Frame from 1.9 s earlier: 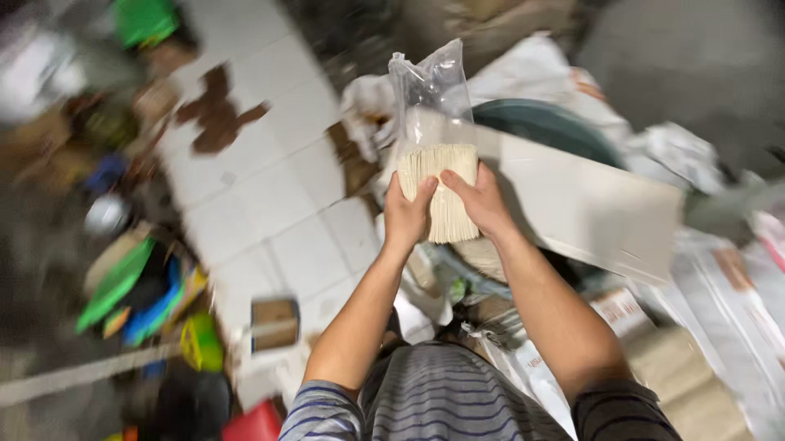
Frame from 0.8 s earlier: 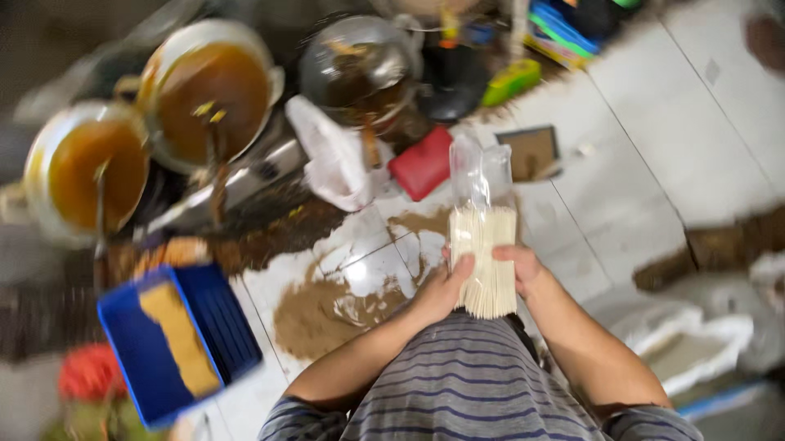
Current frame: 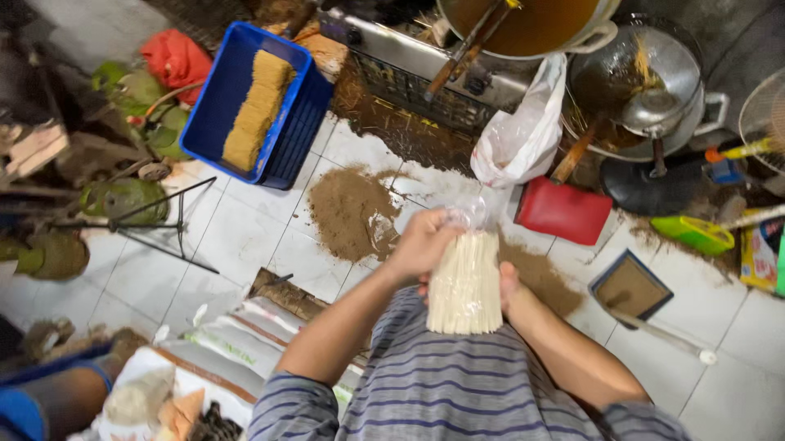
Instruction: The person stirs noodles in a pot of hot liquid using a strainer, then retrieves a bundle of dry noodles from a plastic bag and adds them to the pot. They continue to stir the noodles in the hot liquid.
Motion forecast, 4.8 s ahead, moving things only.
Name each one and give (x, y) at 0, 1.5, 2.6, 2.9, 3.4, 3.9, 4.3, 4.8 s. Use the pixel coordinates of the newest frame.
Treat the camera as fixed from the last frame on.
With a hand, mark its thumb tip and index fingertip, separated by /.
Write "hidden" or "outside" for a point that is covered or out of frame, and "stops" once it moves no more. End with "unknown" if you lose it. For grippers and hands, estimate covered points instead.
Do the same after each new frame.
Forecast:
bundle of pale dry noodles: (465, 282) (633, 164) (595, 156) (579, 211) (631, 189) (649, 179) (677, 146) (709, 151)
clear plastic bag: (472, 220) (501, 142) hidden hidden hidden hidden hidden hidden
left hand: (459, 231)/(466, 238) (515, 146)/(510, 129) (652, 115)/(638, 107) (629, 169)/(616, 164) (681, 150)/(648, 111) (666, 131)/(620, 107) (669, 139)/(675, 105) (703, 152)/(722, 113)
right hand: (511, 267)/(433, 268) (664, 168)/(627, 136) (607, 148)/(575, 150) (583, 210)/(552, 205) (648, 192)/(600, 176) (680, 177)/(637, 150) (697, 146)/(655, 121) (761, 149)/(695, 107)

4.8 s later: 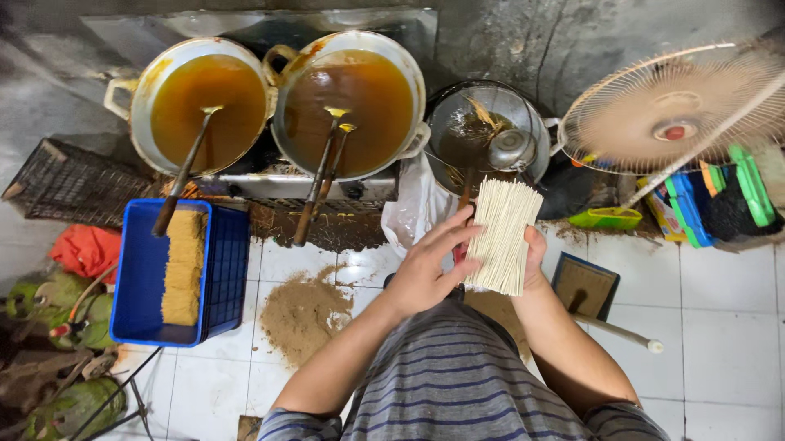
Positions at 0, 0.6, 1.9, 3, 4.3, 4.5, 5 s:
bundle of pale dry noodles: (503, 236) (506, 237) (404, 199) (360, 131) (341, 64) (330, 58) (308, 57)
long metal spatula with wooden handle: (320, 173) (320, 173) (332, 168) (300, 118) (318, 115) (307, 125) (302, 145)
long metal spatula with wooden handle: (331, 173) (331, 173) (331, 173) (331, 173) (331, 173) (331, 173) (342, 161)
left hand: (477, 266)/(479, 229) (471, 299)/(478, 242) (329, 222)/(330, 228) (302, 129)/(300, 115) (312, 79)/(314, 82) (289, 149)/(288, 144) (290, 210)/(291, 185)
right hand: (533, 229)/(481, 201) (540, 227)/(488, 196) (422, 186)/(395, 173) (373, 120)/(359, 111) (336, 67)/(338, 43) (326, 66)/(328, 32) (313, 185)/(330, 184)

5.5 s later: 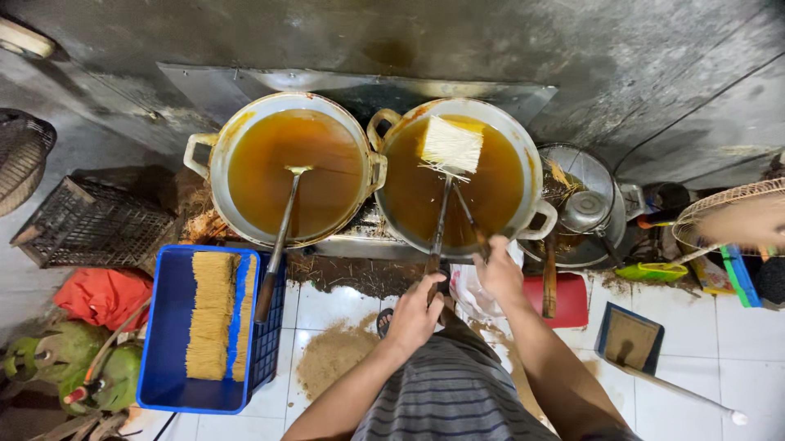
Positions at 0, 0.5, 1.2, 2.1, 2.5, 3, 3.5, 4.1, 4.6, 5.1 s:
long metal spatula with wooden handle: (471, 220) (505, 222) (492, 192) (479, 183) (502, 130) (488, 139) (490, 170) (483, 177) (495, 133) (499, 142)
left hand: (439, 295)/(441, 276) (436, 294)/(437, 275) (432, 303)/(434, 282) (454, 316)/(453, 283) (457, 310)/(455, 277) (459, 311)/(457, 279) (458, 315)/(458, 287) (457, 310)/(459, 277) stops
right hand: (476, 255)/(493, 243) (528, 255)/(535, 249) (520, 220)/(513, 200) (492, 207)/(491, 190) (523, 162)/(519, 143) (499, 162)/(499, 149) (508, 190)/(504, 177) (498, 207)/(497, 189) (506, 155)/(506, 141) (515, 168)/(515, 153)

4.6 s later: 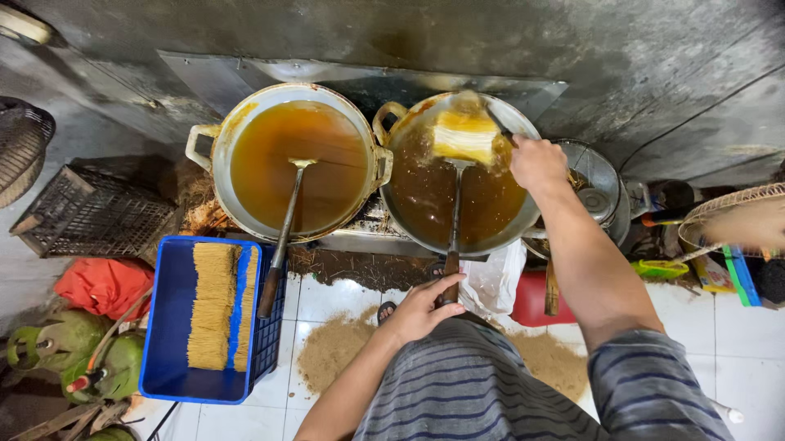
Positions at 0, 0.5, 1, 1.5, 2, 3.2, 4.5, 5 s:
long metal spatula with wooden handle: (503, 129) (508, 139) (488, 175) (494, 176) (508, 120) (489, 171) (510, 148) (497, 165)
right hand: (515, 153)/(515, 138) (525, 168)/(524, 152) (504, 196)/(499, 185) (505, 200)/(505, 183) (523, 146)/(520, 129) (507, 190)/(503, 182) (521, 170)/(520, 156) (512, 182)/(509, 173)

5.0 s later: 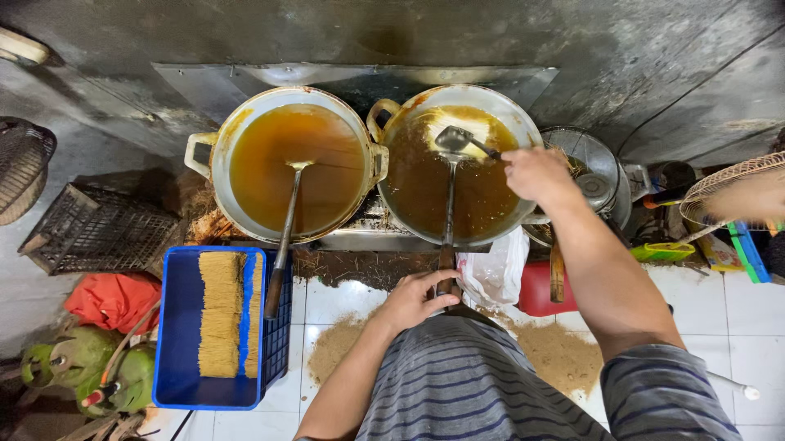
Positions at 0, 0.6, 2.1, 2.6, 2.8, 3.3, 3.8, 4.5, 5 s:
long metal spatula with wooden handle: (449, 220) (449, 212) stops
long metal spatula with wooden handle: (491, 152) (491, 147) (476, 113) (471, 119) (473, 116) (510, 116) (508, 128) (557, 152) (560, 171)
left hand: (459, 302)/(461, 274) (458, 294)/(459, 261) (452, 294)/(449, 265) (453, 294)/(450, 266) (453, 295)/(450, 265) (451, 295)/(448, 266) (448, 295)/(445, 266) stops
right hand: (507, 168)/(503, 159) (513, 175)/(509, 161) (506, 129)/(489, 114) (505, 131)/(485, 117) (506, 128)/(487, 114) (525, 134)/(524, 125) (528, 144)/(525, 134) (592, 174)/(591, 163) (594, 192)/(591, 179)

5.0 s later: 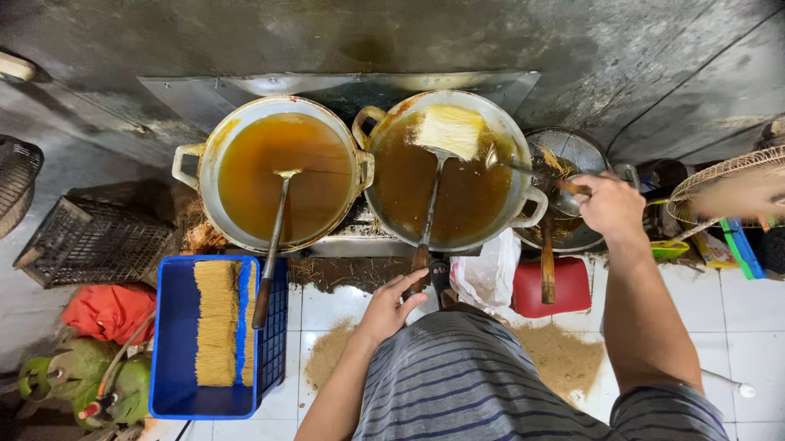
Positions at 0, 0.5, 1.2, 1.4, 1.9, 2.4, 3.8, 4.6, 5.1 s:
long metal spatula with wooden handle: (429, 214) (428, 218) (432, 229) (432, 224) (435, 217) (441, 219) (428, 230) (445, 220) (430, 224)
long metal spatula with wooden handle: (542, 175) (532, 167) (469, 173) (472, 171) (480, 113) (478, 140) (479, 151) (489, 129) (472, 158)
left hand: (428, 298)/(425, 268) (426, 304)/(427, 276) (438, 319)/(438, 287) (440, 309)/(440, 276) (445, 309)/(445, 277) (452, 309)/(455, 281) (435, 309)/(438, 281) (449, 306)/(446, 279) (430, 311)/(434, 286)
right hand: (577, 195)/(573, 182) (565, 188)/(564, 178) (484, 197)/(480, 182) (485, 197)/(484, 179) (494, 135)/(493, 126) (492, 170)/(496, 153) (500, 176)/(498, 162) (510, 153)/(506, 140) (489, 179)/(486, 169)

